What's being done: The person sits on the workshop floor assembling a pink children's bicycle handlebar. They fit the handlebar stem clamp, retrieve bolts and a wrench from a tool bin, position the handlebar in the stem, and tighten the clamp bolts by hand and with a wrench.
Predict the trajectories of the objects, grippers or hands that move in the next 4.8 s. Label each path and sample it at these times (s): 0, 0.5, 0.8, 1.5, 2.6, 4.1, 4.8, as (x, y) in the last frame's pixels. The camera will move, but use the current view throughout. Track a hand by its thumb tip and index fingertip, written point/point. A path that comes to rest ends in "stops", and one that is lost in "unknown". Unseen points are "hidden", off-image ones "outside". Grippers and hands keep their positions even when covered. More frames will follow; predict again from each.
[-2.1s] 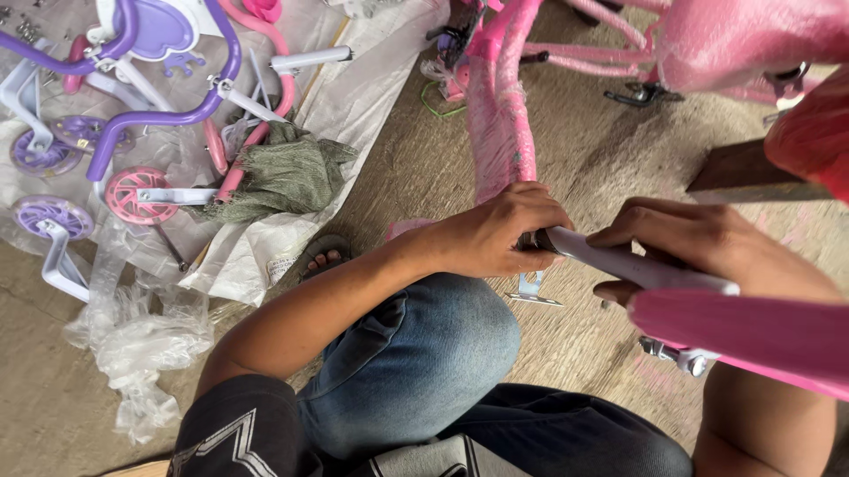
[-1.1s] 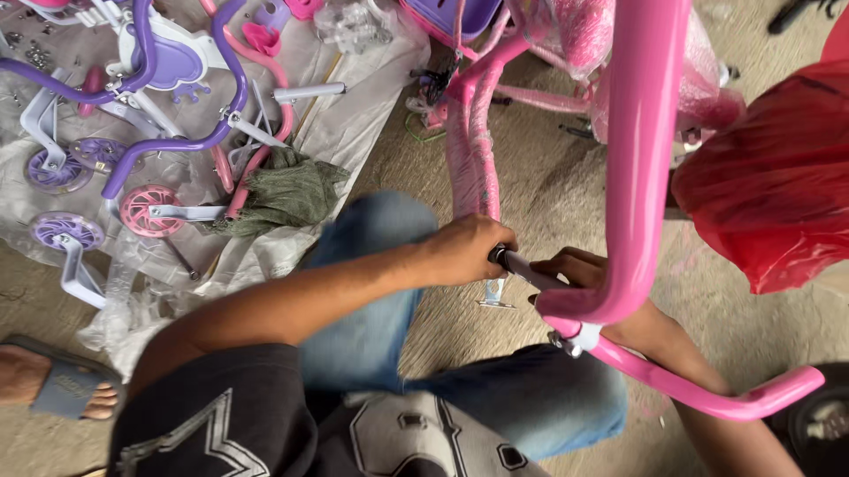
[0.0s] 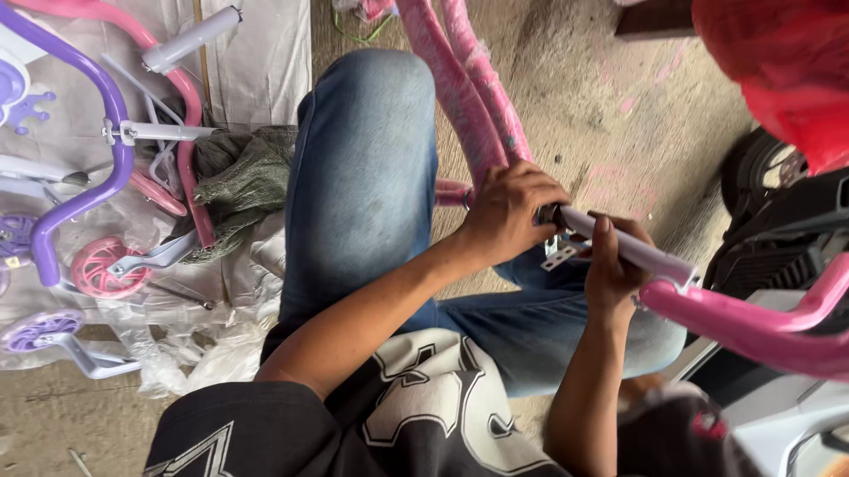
pink handlebar with white stem: (670, 289) (659, 279) (648, 285) (752, 234) (745, 231) (732, 214) (710, 197)
left hand: (559, 233)/(565, 202) (544, 226)/(552, 192) (549, 229)/(549, 197) (598, 234)/(602, 164) (580, 225)/(586, 177) (573, 193)/(565, 175) (553, 168)/(547, 154)
right hand: (604, 219)/(595, 218) (593, 217)/(583, 211) (582, 217)/(581, 210) (664, 193)/(640, 191) (650, 200)/(616, 191) (647, 179)/(614, 162) (623, 155)/(598, 142)

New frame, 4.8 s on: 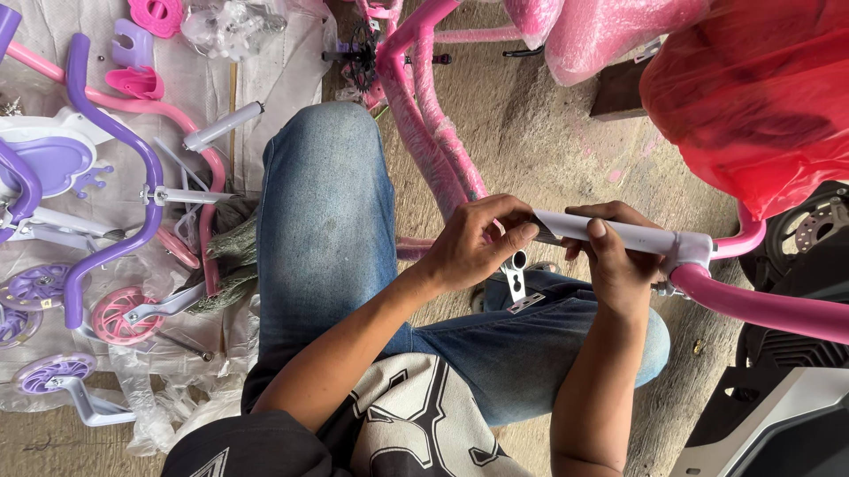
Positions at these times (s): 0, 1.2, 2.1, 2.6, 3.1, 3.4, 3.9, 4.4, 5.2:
pink handlebar with white stem: (685, 258) (559, 237) (608, 219) (610, 203) (614, 199) (617, 201) (620, 198) (611, 192) (612, 190)
left hand: (533, 234)/(531, 223) (581, 228)/(581, 204) (623, 205)/(615, 189) (632, 181)/(623, 172) (637, 174)/(631, 177) (637, 181)/(634, 177) (641, 189)/(640, 157) (631, 183)/(632, 159) (634, 179)/(634, 143)
right hand: (596, 221)/(576, 212) (485, 220)/(492, 205) (514, 195)/(518, 185) (523, 191)/(521, 185) (527, 190)/(523, 185) (532, 190)/(527, 184) (537, 188)/(533, 179) stops

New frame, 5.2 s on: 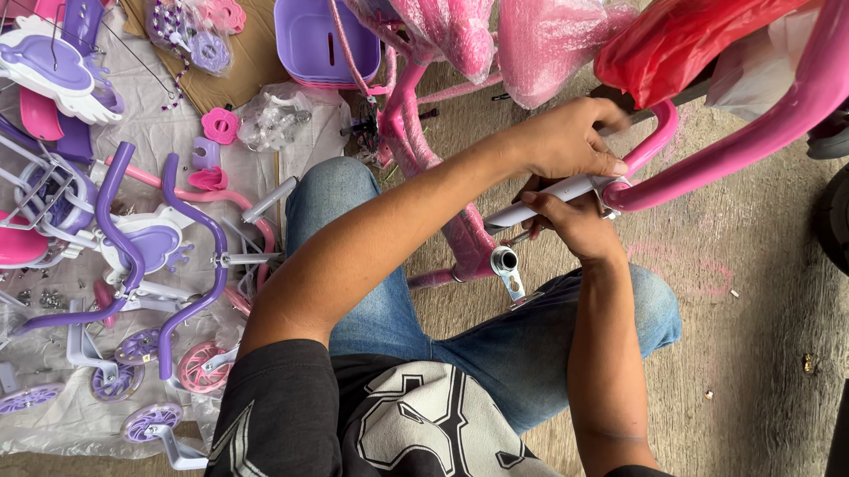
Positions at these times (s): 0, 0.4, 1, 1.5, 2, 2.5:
pink handlebar with white stem: (609, 189) (607, 191) (612, 179) (644, 174) (654, 189) (655, 190)
thin metal wrench: (523, 236) (522, 240) (523, 236) (534, 226) (541, 223) (543, 223)
left hand: (625, 174)/(620, 143) (624, 179)/(628, 147) (623, 156)/(612, 120) (522, 222)/(521, 195) (522, 216)/(520, 198) (525, 223)/(522, 202)
right hand: (531, 198)/(529, 194) (532, 200)/(528, 197) (533, 193)/(530, 190) (564, 179)/(554, 185) (563, 191)/(557, 187) (565, 196)/(558, 189)

